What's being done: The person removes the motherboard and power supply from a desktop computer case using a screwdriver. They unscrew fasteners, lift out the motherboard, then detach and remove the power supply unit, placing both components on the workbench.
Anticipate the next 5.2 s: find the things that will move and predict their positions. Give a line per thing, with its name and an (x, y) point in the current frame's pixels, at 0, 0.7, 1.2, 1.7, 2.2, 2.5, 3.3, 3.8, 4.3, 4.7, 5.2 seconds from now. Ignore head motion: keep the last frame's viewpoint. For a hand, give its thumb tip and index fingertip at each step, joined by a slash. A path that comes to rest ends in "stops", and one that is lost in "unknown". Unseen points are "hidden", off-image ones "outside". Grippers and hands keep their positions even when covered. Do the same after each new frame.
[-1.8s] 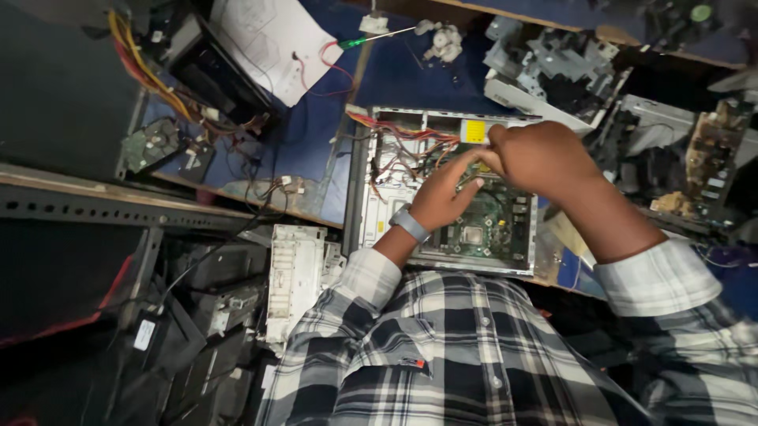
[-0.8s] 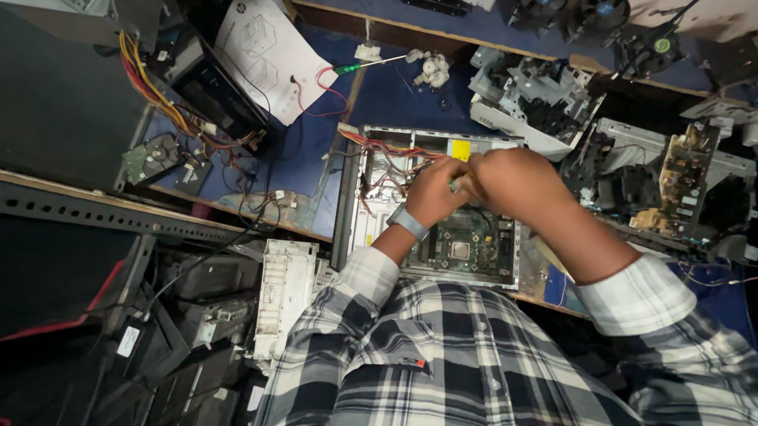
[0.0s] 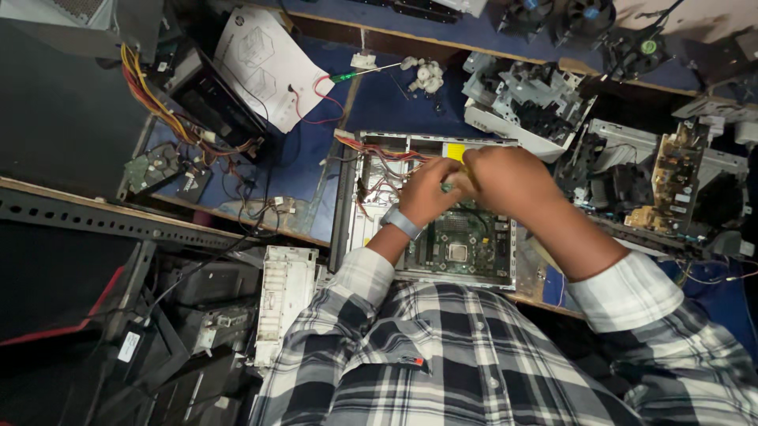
yellow screwdriver: (462, 178) (468, 180) (468, 176) (460, 222) (404, 230) (350, 209) (357, 228) (360, 232) stops
green motherboard: (467, 235) (467, 235) (467, 235) (467, 235) (467, 235) (467, 235) (463, 221) (468, 224) (465, 230) stops
left hand: (463, 190)/(458, 169) (467, 193)/(466, 174) (463, 191)/(467, 167) (480, 229)/(484, 205) (426, 237)/(421, 213) (370, 215)/(359, 190) (358, 245)/(349, 230) (370, 250)/(350, 230) stops
right hand: (467, 190)/(472, 169) (483, 195)/(470, 165) (486, 191)/(478, 156) (505, 226)/(483, 234) (505, 257)/(502, 251) (545, 274)/(551, 271) (454, 238)/(457, 214) (458, 231)/(460, 220) (451, 236)/(452, 226) (456, 237)/(457, 226) (455, 230)/(451, 220)

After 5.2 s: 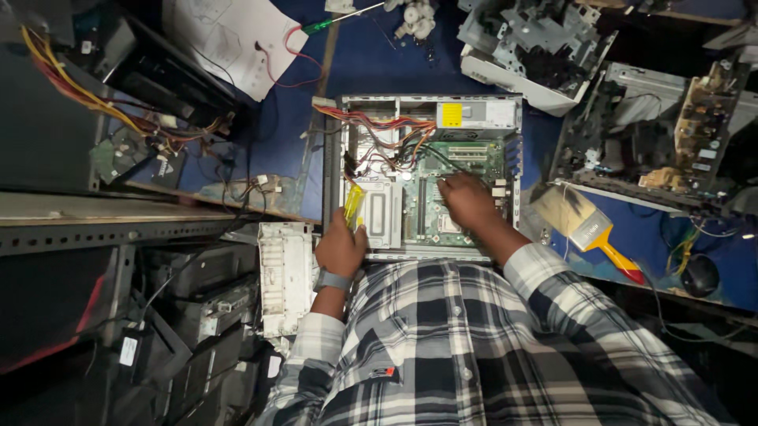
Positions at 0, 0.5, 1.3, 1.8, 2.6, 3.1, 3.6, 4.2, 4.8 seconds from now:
yellow screwdriver: (353, 209) (355, 209) (355, 208) (357, 210) (492, 159) (362, 159) (452, 162) (453, 157) (432, 134)
green motherboard: (455, 195) (456, 191) (486, 188) (490, 195) (505, 197) (503, 193) (494, 196) (494, 195) (496, 167)
black data cable: (444, 160) (444, 160) (444, 160) (444, 160) (444, 160) (444, 160) (443, 176) (441, 192) (418, 179)
left hand: (362, 228)/(341, 208) (362, 227)/(342, 206) (363, 225)/(344, 206) (364, 224)/(349, 211) (491, 162)/(498, 149) (381, 154)/(382, 147) (439, 175)/(441, 163) (434, 175)/(441, 157) (420, 145)/(418, 134)
right hand: (447, 197)/(442, 187) (447, 193)/(440, 185) (487, 195)/(471, 178) (498, 201)/(480, 183) (497, 207)/(485, 183) (481, 212)/(482, 184) (484, 211)/(483, 183) (482, 210)/(482, 185) (493, 181)/(498, 155)

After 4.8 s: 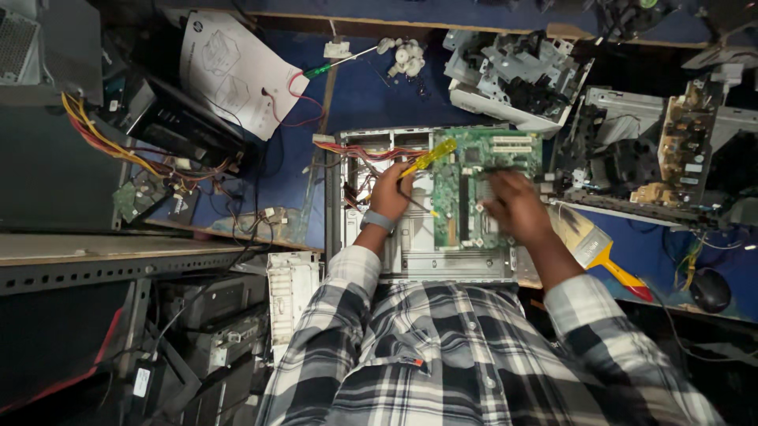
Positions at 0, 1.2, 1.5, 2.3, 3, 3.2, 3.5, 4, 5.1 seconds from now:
yellow screwdriver: (424, 161) (321, 280) (332, 307) (357, 282) (392, 277) (453, 262) (494, 270) (487, 225) (436, 268)
green motherboard: (486, 189) (497, 182) (602, 152) (673, 128) (673, 128) (675, 150) stops
open desktop computer case: (420, 205) (420, 205) (420, 205) (420, 205) (420, 205) (420, 205) (420, 205) (420, 207) (404, 189)
black data cable: (415, 204) (453, 194) (461, 193) stops
left hand: (413, 172)/(411, 161) (343, 243)/(339, 239) (341, 252)/(337, 250) (358, 264)/(354, 265) (393, 274)/(385, 259) (451, 273)/(444, 263) (487, 278)/(490, 261) (377, 265)/(333, 282) (327, 204)/(295, 187)
right hand: (485, 203)/(488, 177) (506, 205)/(519, 166) (594, 175)/(619, 137) (664, 138)/(689, 124) (691, 133)/(728, 122) (559, 226)/(565, 196) (506, 288)/(511, 275) (493, 256)/(511, 252) (451, 282)/(465, 281)

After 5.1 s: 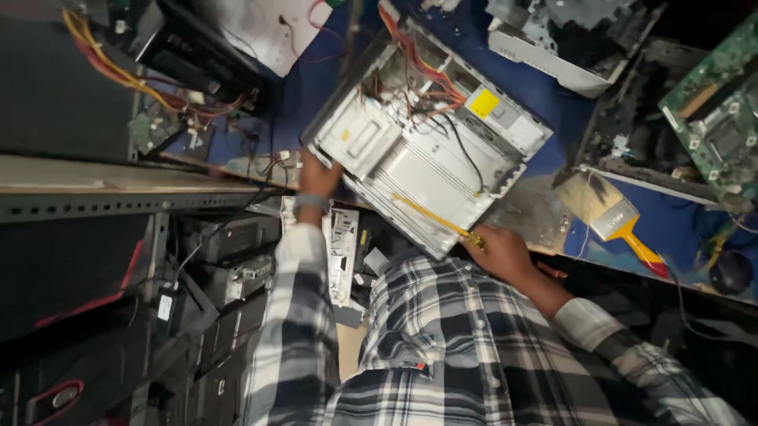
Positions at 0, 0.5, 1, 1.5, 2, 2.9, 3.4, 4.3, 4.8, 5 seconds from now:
yellow screwdriver: (450, 225) (538, 212) (565, 229) (541, 235) (542, 235) (547, 234) (562, 233) (543, 239) stops
open desktop computer case: (426, 140) (423, 124) (422, 125) (439, 127) stops
left hand: (344, 150)/(311, 129) (472, 205)/(469, 174) (452, 206)/(459, 189) (526, 186)/(522, 175) (530, 176)/(528, 171) (532, 175)/(529, 177) (536, 177)/(532, 174) (524, 181)/(526, 168) (530, 178)/(528, 167) (530, 177)/(530, 162)
right hand: (464, 240)/(478, 240) (535, 239)/(546, 249) (577, 264)/(575, 261) (556, 267)/(559, 261) (556, 263)/(555, 257) (575, 258)/(557, 275) (579, 268)/(594, 257) (576, 266)/(555, 275) (566, 270)/(559, 268) (565, 267)/(557, 269)

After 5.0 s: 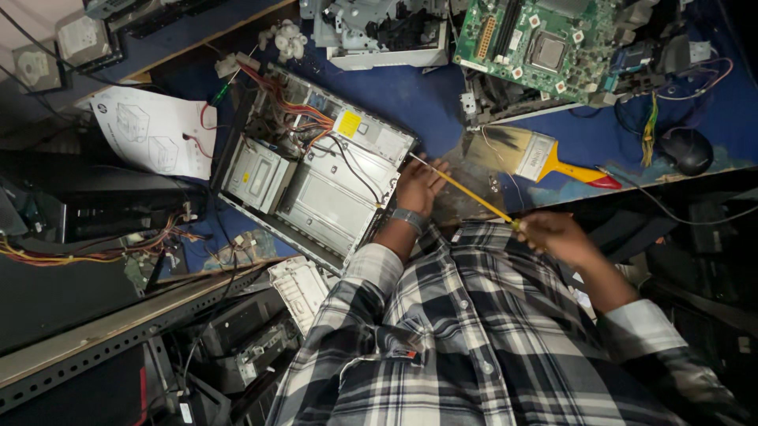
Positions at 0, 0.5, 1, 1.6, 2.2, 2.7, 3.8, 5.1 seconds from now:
yellow screwdriver: (481, 201) (482, 201) (482, 200) (535, 236) (577, 243) (571, 253) (515, 209) (494, 191)
left hand: (432, 158)/(429, 143) (427, 149)/(425, 139) (407, 144)/(416, 138) (462, 166)/(469, 164) (463, 146)/(464, 128) (477, 130)/(473, 124) (468, 173)/(470, 160) (447, 146)/(447, 146)
right hand: (515, 221)/(513, 226) (517, 219)/(515, 235) (508, 230)/(518, 218) (564, 259)/(566, 247) (608, 277)/(612, 268) (606, 296)/(609, 286) (557, 234)/(553, 231) (523, 199)/(513, 214)

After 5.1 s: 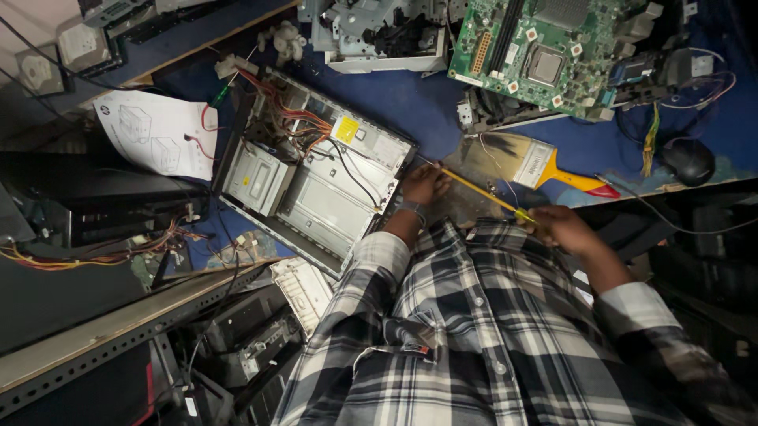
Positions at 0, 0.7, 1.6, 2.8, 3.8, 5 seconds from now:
yellow screwdriver: (491, 198) (489, 199) (488, 196) (487, 199) (517, 219) (541, 229)
left hand: (446, 151)/(446, 151) (446, 146)/(440, 145) (450, 151)/(446, 140) (450, 154)/(448, 146) (418, 144)/(425, 139) (483, 173)/(484, 167)
right hand: (520, 207)/(511, 221) (514, 202)/(501, 229) (517, 207)/(513, 226) (510, 219)/(513, 220) (542, 248)/(544, 236) (565, 263)/(566, 252)

